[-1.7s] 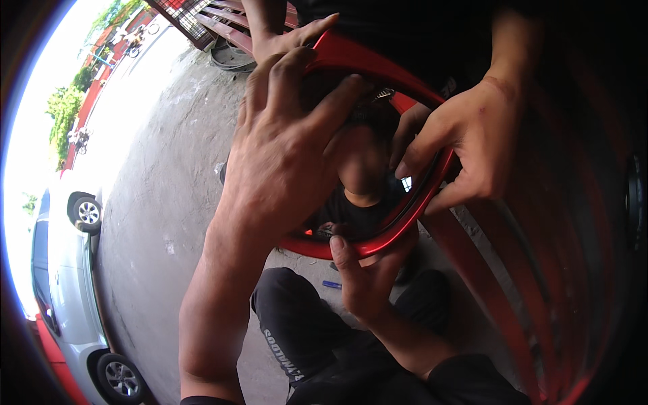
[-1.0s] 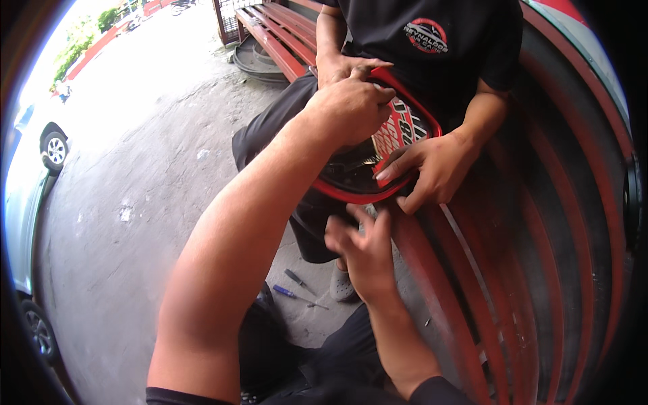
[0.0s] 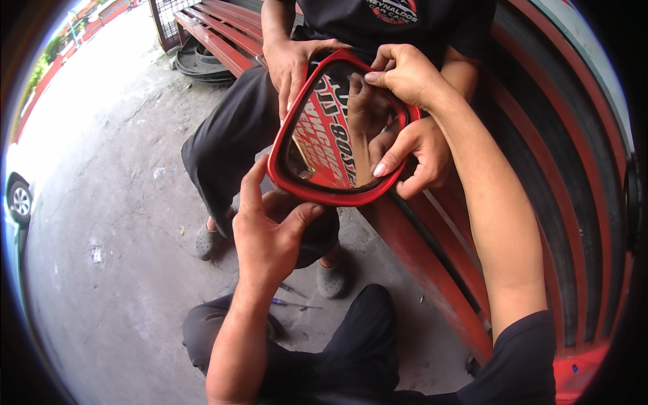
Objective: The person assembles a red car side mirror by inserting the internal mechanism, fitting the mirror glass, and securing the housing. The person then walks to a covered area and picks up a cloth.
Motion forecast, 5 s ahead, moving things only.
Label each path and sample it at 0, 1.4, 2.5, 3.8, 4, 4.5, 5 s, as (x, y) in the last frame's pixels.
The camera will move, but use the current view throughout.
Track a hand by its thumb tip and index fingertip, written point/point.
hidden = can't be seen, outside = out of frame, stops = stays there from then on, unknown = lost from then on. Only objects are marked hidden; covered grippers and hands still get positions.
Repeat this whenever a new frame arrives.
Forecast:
red car side mirror: (342, 130) (340, 134) (342, 140) (374, 127) (359, 127) stops
left hand: (319, 204)/(274, 156) (272, 188)/(274, 141) (275, 196)/(277, 159) (327, 256)/(306, 203) (334, 260)/(309, 197) (342, 268)/(327, 264) (405, 310)/(391, 301)
right hand: (370, 77)/(378, 73) (352, 79)/(358, 70) (357, 79)/(361, 73) (390, 79)/(389, 61) (386, 91)/(397, 60) (442, 237)/(461, 220) (429, 239)/(442, 240)

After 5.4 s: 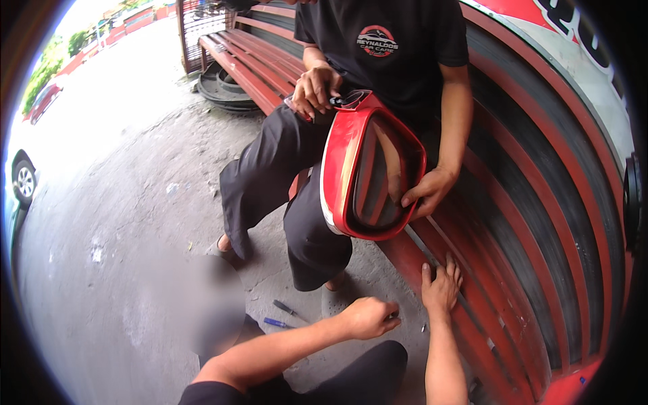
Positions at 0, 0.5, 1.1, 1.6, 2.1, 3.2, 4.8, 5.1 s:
red car side mirror: (371, 166) (371, 166) (371, 166) (371, 166) (375, 167) (379, 176) (406, 176) (396, 173)
left hand: (398, 325)/(393, 316) (379, 334)/(373, 325) (354, 311)/(349, 302) (328, 283)/(329, 275) (348, 230)/(326, 190) (351, 211)/(363, 225) (357, 275)/(347, 216) (358, 276)/(349, 214)
right hand: (429, 267)/(439, 270) (435, 269)/(444, 272) (435, 272)/(450, 273) (337, 225)/(374, 189) (354, 226)/(390, 191) (367, 245)/(397, 213) (437, 253)/(441, 224) (433, 227)/(408, 203)

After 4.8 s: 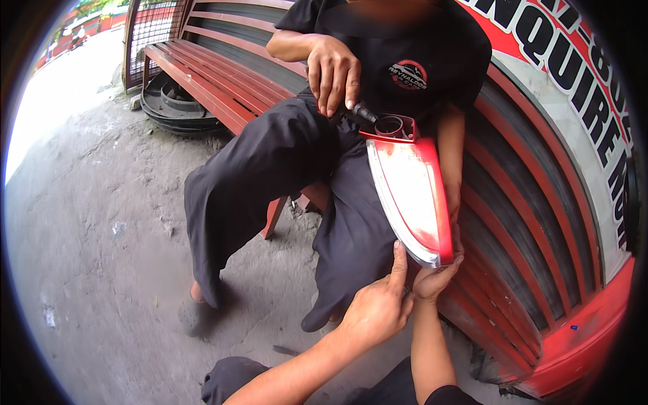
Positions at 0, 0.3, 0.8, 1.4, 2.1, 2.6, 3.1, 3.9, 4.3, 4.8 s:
red car side mirror: (409, 192) (408, 191) (407, 197) (407, 198) (418, 202) (415, 204) (415, 202) (392, 199) (384, 187) (361, 184)
left hand: (410, 298)/(392, 242) (409, 299)/(392, 240) (406, 302)/(396, 247) (407, 307)/(405, 256) (449, 364)/(457, 348) (446, 366)/(457, 354) (443, 365)/(459, 352) (373, 274)/(394, 250) (354, 256)/(366, 233) (341, 249)/(345, 228)
right hand: (463, 259)/(454, 233) (466, 237)/(434, 219) (454, 240)/(436, 225) (454, 243)/(436, 228) (460, 238)/(440, 220) (459, 234)/(434, 215) (461, 236)/(436, 215) (423, 255)/(433, 229) (416, 242)/(427, 191) (393, 228)/(390, 187)

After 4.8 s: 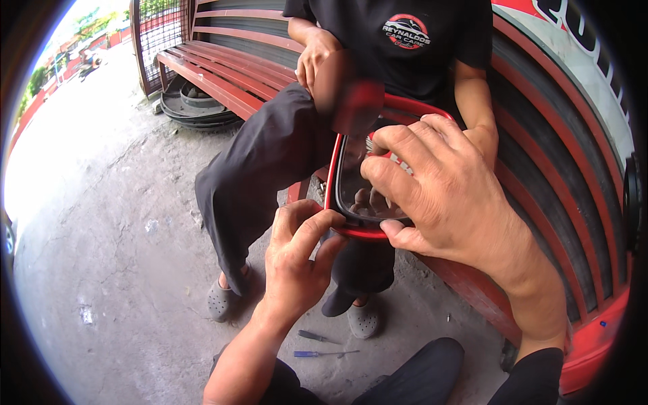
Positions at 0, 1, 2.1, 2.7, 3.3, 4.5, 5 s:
red car side mirror: (364, 167) (387, 167) (385, 169) (397, 164) (386, 151) (391, 160) (386, 162)
left hand: (341, 240)/(340, 218) (338, 237)/(326, 203) (333, 248)/(331, 213) (371, 229)/(329, 178) (362, 223)/(355, 178) (354, 222)/(331, 187) (336, 231)/(324, 204)
right hand: (394, 216)/(377, 171) (402, 235)/(391, 224) (414, 232)/(412, 227) (407, 238)/(420, 226) (434, 229)/(451, 204) (387, 238)/(406, 222) (382, 246)/(402, 232)

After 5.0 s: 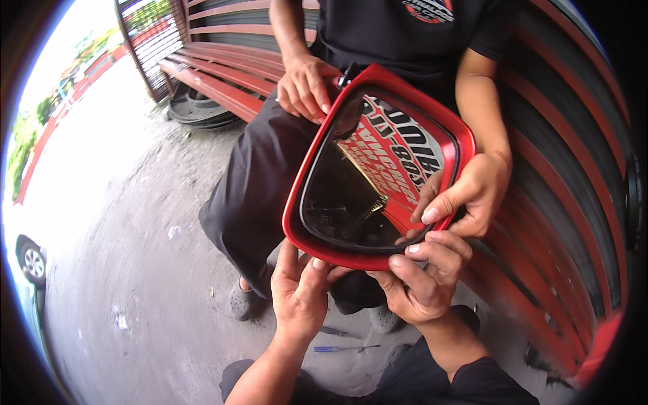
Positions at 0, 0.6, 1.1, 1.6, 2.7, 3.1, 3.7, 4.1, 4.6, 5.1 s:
red car side mirror: (375, 168) (372, 186) (384, 172) (381, 174) (387, 172) (401, 174) (397, 175) (413, 182) (419, 184) (425, 149)
left hand: (317, 256)/(308, 221) (390, 267)/(361, 206) (399, 255)/(366, 214) (387, 267)/(357, 239) (342, 286)/(327, 277) (335, 256)/(337, 224) (334, 257)/(328, 223) (344, 251)/(330, 205) (338, 272)/(323, 229) (368, 263)/(349, 224)
right hand: (372, 270)/(389, 261) (415, 248)/(424, 219) (429, 239)/(435, 217) (408, 267)/(418, 246) (409, 273)/(423, 250) (409, 270)/(421, 246) (408, 271)/(424, 250) (434, 269)/(451, 243) (470, 255)/(472, 237) (500, 237)/(519, 190)

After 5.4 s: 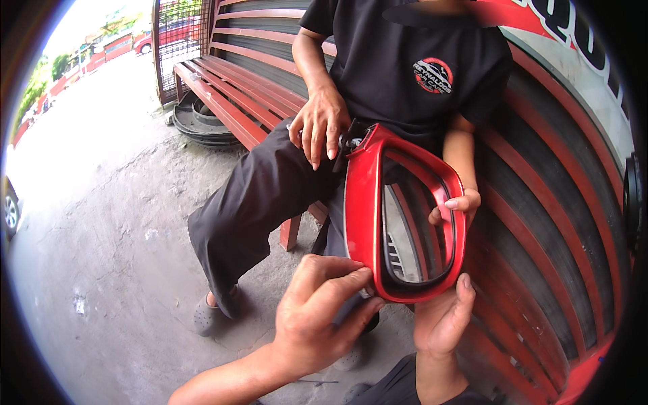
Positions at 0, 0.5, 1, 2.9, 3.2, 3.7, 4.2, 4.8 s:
red car side mirror: (403, 215) (407, 223) (417, 228) (421, 256) (421, 259) (439, 269) (457, 285) (461, 284)
left hand: (375, 302)/(369, 273) (396, 319)/(401, 295) (333, 219)/(313, 188) (358, 287)/(290, 272) (377, 304)/(321, 281) (399, 314)/(361, 300) (421, 312)/(391, 293) (426, 323)/(394, 300)
right hand: (468, 279)/(454, 245) (463, 277)/(438, 244) (472, 287)/(455, 246) (484, 278)/(468, 262) (479, 275)/(464, 251) (491, 285)/(484, 272) (506, 293)/(494, 285) (511, 290)/(496, 280)

